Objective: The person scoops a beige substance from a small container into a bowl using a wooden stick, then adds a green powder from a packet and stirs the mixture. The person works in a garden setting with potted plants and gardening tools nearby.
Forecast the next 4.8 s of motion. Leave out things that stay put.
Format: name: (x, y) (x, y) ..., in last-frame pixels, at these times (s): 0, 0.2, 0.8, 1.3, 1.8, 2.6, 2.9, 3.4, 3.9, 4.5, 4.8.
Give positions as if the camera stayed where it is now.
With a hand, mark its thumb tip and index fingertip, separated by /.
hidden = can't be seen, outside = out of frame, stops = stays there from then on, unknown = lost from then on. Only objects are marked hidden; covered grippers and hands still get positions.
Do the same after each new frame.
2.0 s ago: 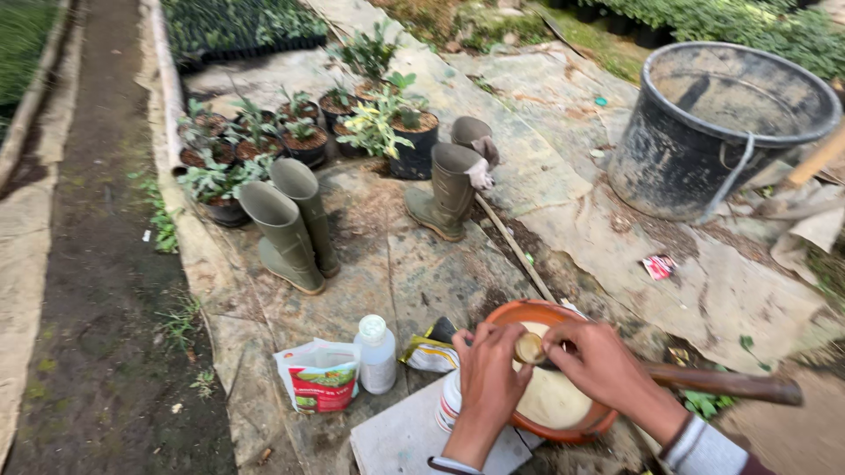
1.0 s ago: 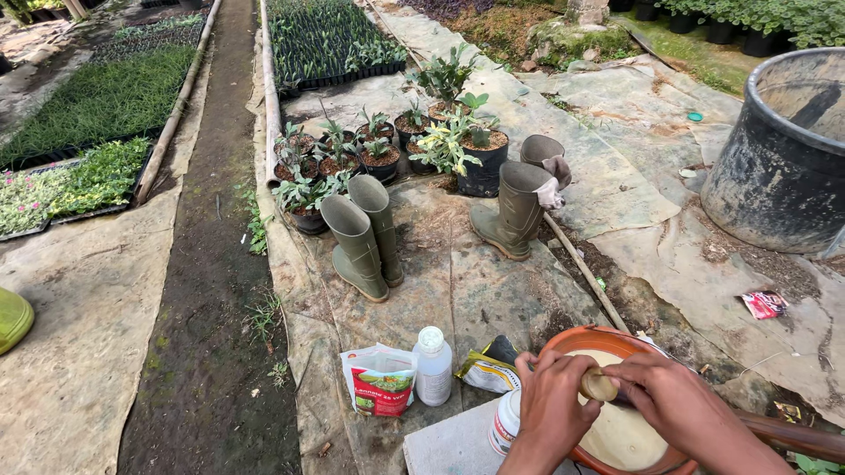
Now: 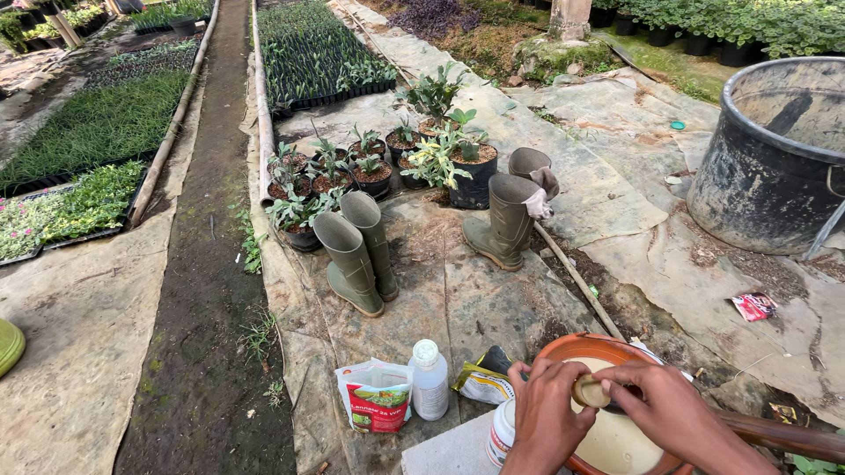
thin small wooden stick: (598, 381) (609, 388) (605, 378) (603, 372) (606, 375) (608, 397) (600, 382) (601, 392) (598, 383) stops
right hand: (607, 388)/(601, 376) (613, 388)/(611, 381) (612, 379)/(606, 366) (610, 370)/(601, 369) (611, 374)/(606, 358) (621, 398)/(623, 400) (610, 378)/(595, 377) (608, 384)/(596, 385) (607, 379)/(593, 383) (603, 388)/(597, 369) (599, 383)/(597, 368)

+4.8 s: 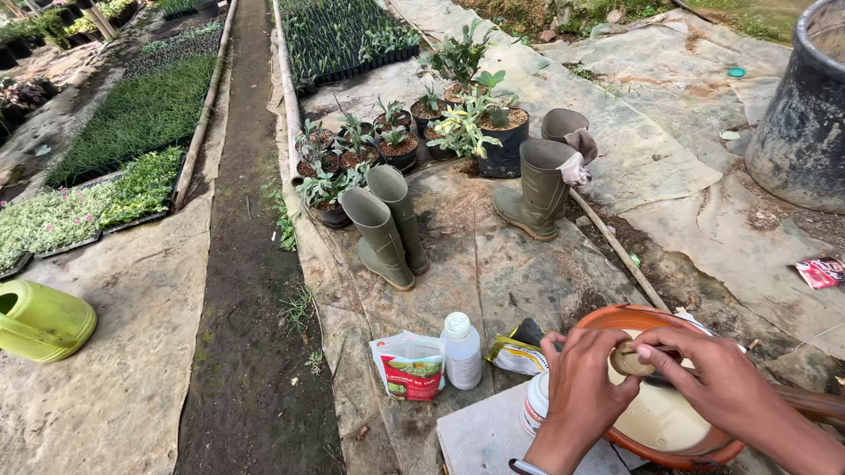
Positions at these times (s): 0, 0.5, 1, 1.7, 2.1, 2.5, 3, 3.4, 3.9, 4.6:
thin small wooden stick: (639, 351) (648, 356) (640, 350) (657, 345) (663, 343) (668, 341) (669, 343) (657, 348) (648, 348) (646, 346)
left hand: (636, 379)/(628, 344) (633, 377)/(622, 340) (633, 381)/(628, 347) (620, 357)/(620, 338) (631, 362)/(621, 334) (636, 374)/(623, 343) (638, 381)/(628, 349) (638, 375)/(630, 341) stops

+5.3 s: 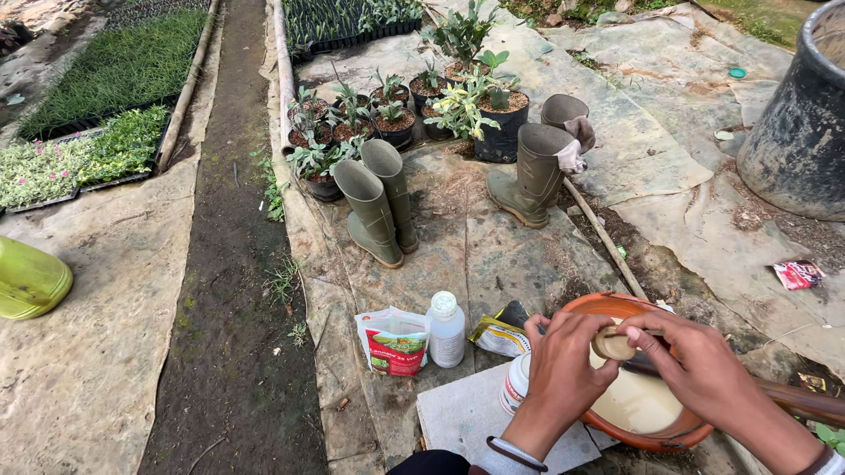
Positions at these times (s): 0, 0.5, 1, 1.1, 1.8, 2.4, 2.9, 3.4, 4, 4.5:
thin small wooden stick: (626, 334) (635, 339) (642, 331) (641, 330) (634, 351) (648, 344) stops
right hand: (631, 334)/(627, 321) (638, 335)/(641, 324) (640, 331)/(642, 320) (639, 333)/(639, 324) (630, 343)/(640, 347) (648, 343)/(648, 352) (645, 342)/(642, 356) (657, 335)/(640, 345) stops

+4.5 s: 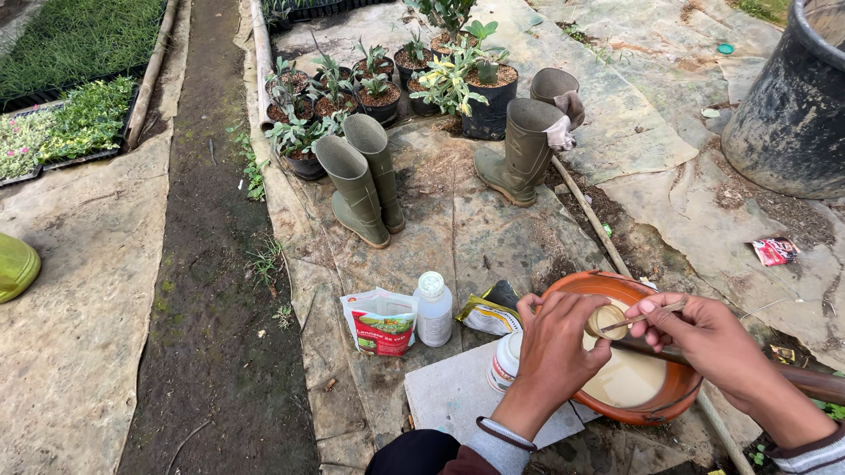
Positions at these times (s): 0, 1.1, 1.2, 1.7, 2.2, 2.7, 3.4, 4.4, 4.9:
thin small wooden stick: (639, 317) (639, 316) (643, 317) (641, 318) (634, 315) (631, 319) (633, 314) (630, 301) (624, 315)
right hand: (650, 310)/(630, 320) (643, 307)/(628, 314) (644, 312)/(638, 319) (642, 307)/(635, 319) (633, 319)/(620, 318) (631, 314)/(632, 330) (634, 309)/(631, 318) (639, 315)/(635, 295) (634, 319)/(631, 306)

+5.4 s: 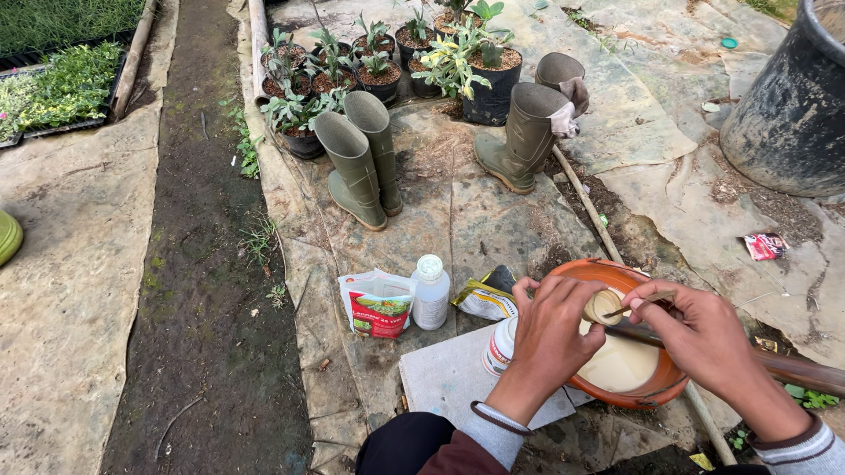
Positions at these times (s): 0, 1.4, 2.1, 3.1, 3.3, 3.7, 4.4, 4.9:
small round cup of beige substance: (603, 307) (604, 308) (606, 311) (607, 324) (605, 329) (611, 321) stops
thin small wooden stick: (634, 305) (633, 306) (628, 300) (624, 324) (626, 324) (626, 309) (611, 312) (617, 315)
left hand: (596, 326)/(602, 290) (597, 325)/(603, 290) (600, 330)/(605, 294) (601, 342)/(614, 306) (599, 348)/(614, 311) (606, 338)/(611, 305) (609, 335)/(610, 300) (605, 334)/(612, 296)
right hand: (645, 307)/(632, 307) (645, 304)/(628, 307) (642, 308)/(641, 298) (636, 327)/(624, 318) (639, 328)/(626, 319) (641, 315)/(632, 302) (633, 335)/(623, 321) (637, 335)/(620, 308)

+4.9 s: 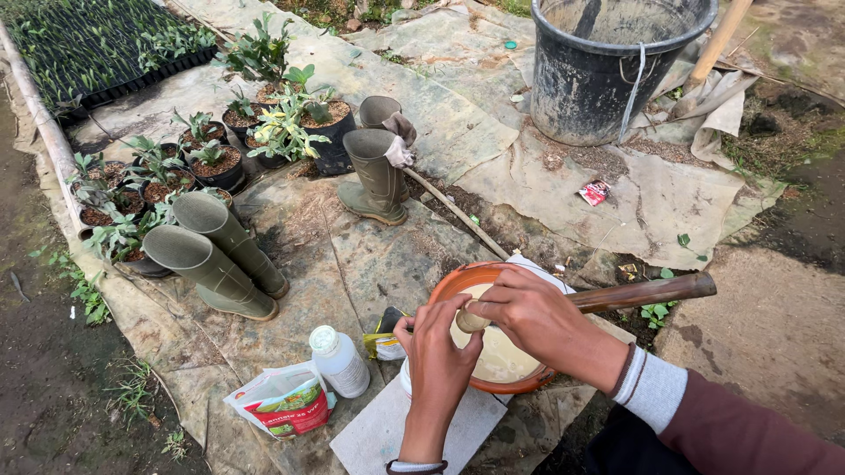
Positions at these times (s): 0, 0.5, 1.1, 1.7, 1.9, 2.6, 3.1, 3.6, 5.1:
right hand: (494, 325)/(472, 307) (499, 332)/(481, 322) (501, 330)/(477, 321) (485, 336)/(475, 329) (483, 323)/(475, 318) (475, 315)/(477, 322) (480, 317)/(470, 303) (482, 325)/(469, 310) (495, 329)/(472, 314)

